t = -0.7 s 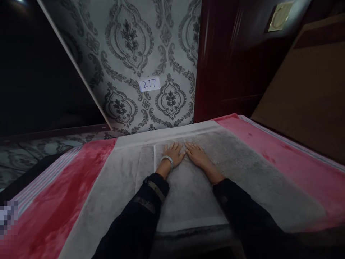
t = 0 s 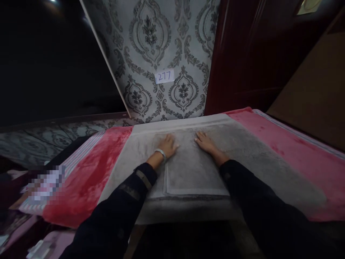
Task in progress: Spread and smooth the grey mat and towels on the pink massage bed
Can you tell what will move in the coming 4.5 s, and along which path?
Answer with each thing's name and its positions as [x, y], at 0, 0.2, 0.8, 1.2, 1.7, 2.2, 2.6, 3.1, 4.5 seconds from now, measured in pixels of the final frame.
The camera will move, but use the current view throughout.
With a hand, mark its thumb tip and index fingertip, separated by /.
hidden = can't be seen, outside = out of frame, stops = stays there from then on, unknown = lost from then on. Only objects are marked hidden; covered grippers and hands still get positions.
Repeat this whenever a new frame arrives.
left hand: [177, 146]/[173, 138] [190, 164]/[188, 152] [174, 171]/[174, 160] [181, 193]/[180, 175] [175, 195]/[177, 178] [190, 196]/[191, 179] [203, 155]/[205, 144] [197, 137]/[196, 131] [175, 193]/[177, 176]
right hand: [194, 140]/[193, 134] [190, 153]/[189, 144] [197, 164]/[195, 156] [196, 175]/[193, 164] [213, 174]/[210, 163] [204, 181]/[199, 170] [195, 188]/[189, 173] stops

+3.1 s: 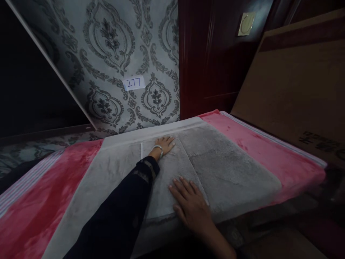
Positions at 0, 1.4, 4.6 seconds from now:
folded grey towel: [165, 174] [165, 174] [145, 183]
left hand: [175, 144]/[174, 138] [154, 216]/[155, 194] [113, 182]/[112, 183]

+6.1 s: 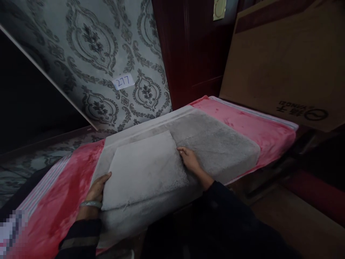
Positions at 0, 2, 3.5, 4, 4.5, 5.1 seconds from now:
left hand: [113, 175]/[115, 174] [114, 171]/[116, 173] [132, 158]/[126, 153] [151, 153]/[148, 147] [126, 164]/[126, 158] [141, 184]/[138, 171]

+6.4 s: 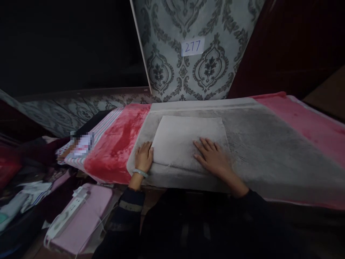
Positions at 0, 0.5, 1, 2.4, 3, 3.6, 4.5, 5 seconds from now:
left hand: [150, 149]/[150, 143] [187, 150]/[185, 137] [181, 150]/[174, 138] [190, 162]/[183, 147] [213, 175]/[220, 160] [213, 157]/[212, 145] [167, 137]/[166, 128] [190, 127]/[186, 121]
right hand: [194, 155]/[193, 143] [195, 135]/[196, 126] [196, 136]/[196, 127] [239, 130]/[224, 124] [243, 133]/[226, 127] [244, 134]/[225, 126] [229, 116]/[220, 114] [199, 125]/[201, 120]

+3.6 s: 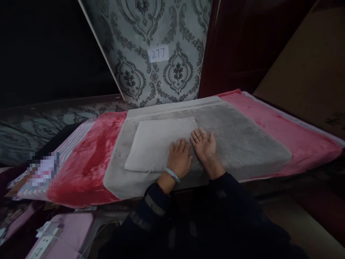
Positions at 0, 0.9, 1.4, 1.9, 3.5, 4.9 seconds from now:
left hand: [190, 156]/[189, 144] [146, 144]/[144, 136] [169, 130]/[164, 125] [143, 127]/[138, 126] [138, 118]/[139, 120] [158, 123]/[157, 115]
right hand: [213, 131]/[197, 126] [199, 116]/[192, 115] [177, 128]/[178, 123] [177, 128]/[178, 123] [191, 122]/[190, 123] [194, 118]/[196, 117]

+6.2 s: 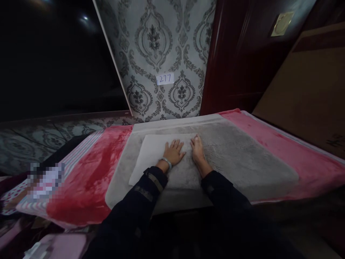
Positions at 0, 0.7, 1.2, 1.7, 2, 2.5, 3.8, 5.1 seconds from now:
left hand: [185, 152]/[183, 143] [153, 157]/[151, 149] [177, 173]/[173, 160] [153, 173]/[148, 162] [149, 172]/[147, 163] [159, 152]/[158, 148] [164, 160]/[162, 149] [163, 170]/[162, 159]
right hand: [196, 137]/[195, 133] [202, 137]/[195, 135] [203, 153]/[198, 146] [202, 153]/[196, 147] [201, 134]/[197, 129] [196, 132]/[196, 128] [194, 129]/[192, 127] [213, 148]/[207, 139]

